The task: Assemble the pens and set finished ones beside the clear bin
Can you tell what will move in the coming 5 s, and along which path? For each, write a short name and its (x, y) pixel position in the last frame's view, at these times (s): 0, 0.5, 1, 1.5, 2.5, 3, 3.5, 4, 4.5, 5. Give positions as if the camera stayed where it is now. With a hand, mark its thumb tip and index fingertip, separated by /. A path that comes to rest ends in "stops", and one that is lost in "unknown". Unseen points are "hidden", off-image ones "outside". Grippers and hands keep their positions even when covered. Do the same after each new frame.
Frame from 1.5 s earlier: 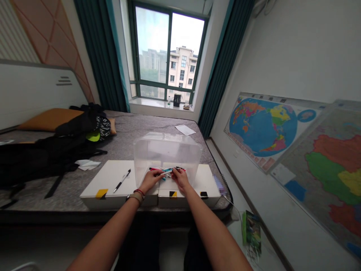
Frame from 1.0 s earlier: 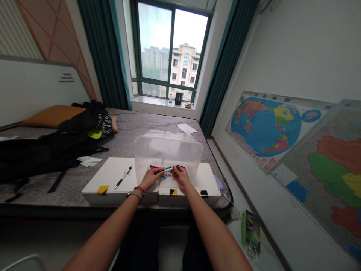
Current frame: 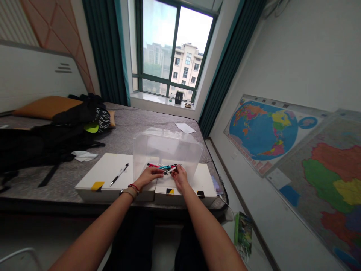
white pen with black grip: (119, 175) (119, 175) (119, 175) (119, 175) (119, 175) (128, 168) (119, 167) (118, 168) (119, 168) (106, 167)
white pen with black grip: (170, 170) (168, 170) (162, 182) (101, 161) (126, 165) (124, 168) (116, 165) (115, 167) (117, 168) (104, 167)
left hand: (163, 176)/(164, 173) (164, 172)/(165, 169) (156, 197)/(158, 190) (109, 159)/(109, 161) (130, 167)/(129, 163) (124, 178)/(131, 170) (112, 173)/(117, 166) (114, 173)/(115, 168) (113, 175)/(115, 171) (102, 171)/(102, 170)

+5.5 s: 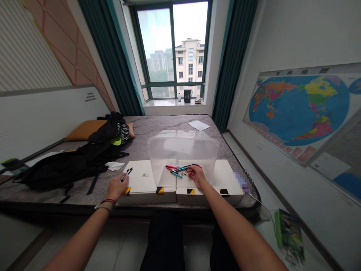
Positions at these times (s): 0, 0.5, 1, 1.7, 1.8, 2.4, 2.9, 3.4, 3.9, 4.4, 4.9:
teal pen barrel: (177, 175) (177, 175) (177, 175) (177, 175) (177, 175) (177, 175) (173, 167) stops
left hand: (127, 176)/(126, 174) (154, 175)/(155, 171) (176, 174)/(179, 173) (175, 174)/(178, 173) (175, 174)/(178, 172) (174, 172)/(176, 170) (170, 171)/(172, 167) (167, 175)/(172, 169) stops
right hand: (191, 165)/(190, 168) (191, 165)/(190, 168) (192, 166)/(192, 171) (179, 173)/(179, 174) (178, 174)/(179, 174) (187, 171)/(187, 173) (182, 165)/(180, 165) (187, 160)/(186, 161) (193, 171)/(192, 171) (190, 170)/(189, 170) (176, 162)/(175, 162)

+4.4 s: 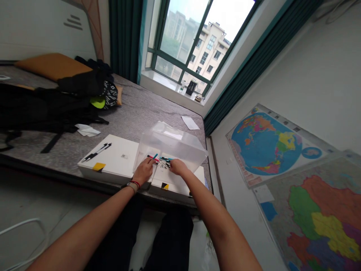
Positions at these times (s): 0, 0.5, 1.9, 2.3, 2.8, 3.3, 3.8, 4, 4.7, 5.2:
right hand: (172, 168)/(171, 168) (163, 157)/(161, 157) (165, 170)/(163, 171) (162, 156)/(161, 156) (160, 155)/(158, 156) (159, 154)/(157, 155) (162, 154)/(161, 154) (165, 159)/(164, 158) (165, 161)/(163, 161) (160, 153)/(157, 153)

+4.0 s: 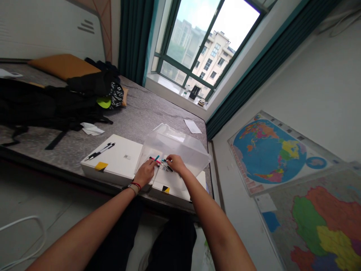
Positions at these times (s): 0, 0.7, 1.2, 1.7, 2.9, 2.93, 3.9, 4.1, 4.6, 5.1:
teal pen barrel: (156, 159) (156, 159) (157, 160) (157, 160) (156, 160) (156, 160) (156, 159) (156, 158) (156, 163) (155, 166)
right hand: (167, 161)/(166, 161) (167, 164)/(165, 164) (163, 156)/(160, 155) (162, 156)/(159, 154) (170, 157)/(169, 157) (171, 157)/(169, 156) (181, 165)/(179, 164) (178, 166)/(177, 165) (171, 169)/(170, 167) (172, 168)/(170, 167)

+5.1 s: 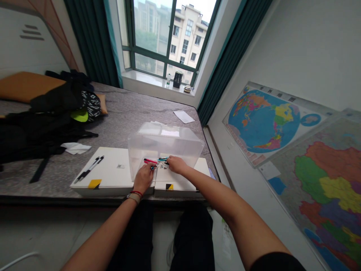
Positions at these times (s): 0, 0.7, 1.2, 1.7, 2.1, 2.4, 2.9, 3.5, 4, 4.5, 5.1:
teal pen barrel: (152, 168) (150, 170) (153, 172) (153, 171) (154, 171) (153, 171) (153, 170) (154, 171) (156, 174) stops
right hand: (170, 164)/(168, 164) (163, 165)/(162, 163) (163, 167)/(162, 164) (179, 168)/(175, 165) (190, 193)/(186, 193) (181, 187)/(179, 187) (165, 168)/(165, 167) (168, 166)/(167, 164) stops

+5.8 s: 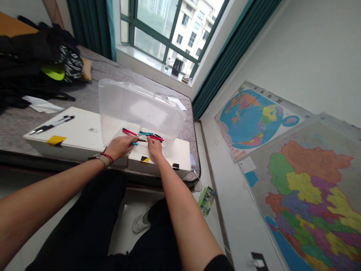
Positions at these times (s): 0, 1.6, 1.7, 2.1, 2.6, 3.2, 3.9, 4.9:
teal pen barrel: (134, 143) (133, 142) (134, 141) (134, 142) (122, 135) (123, 136) (123, 134) (126, 138)
left hand: (134, 144)/(138, 139) (134, 143)/(138, 139) (133, 143)/(138, 138) (134, 143)/(138, 138) (129, 133)/(135, 134) (128, 134)/(131, 128) (125, 132)/(128, 130) (129, 138)/(131, 134)
right hand: (148, 136)/(147, 146) (147, 137)/(147, 144) (145, 138)/(146, 144) (146, 140)/(147, 139) (147, 139)/(150, 140) (139, 129)/(141, 128) (142, 127)/(140, 124) (119, 139)/(119, 131)

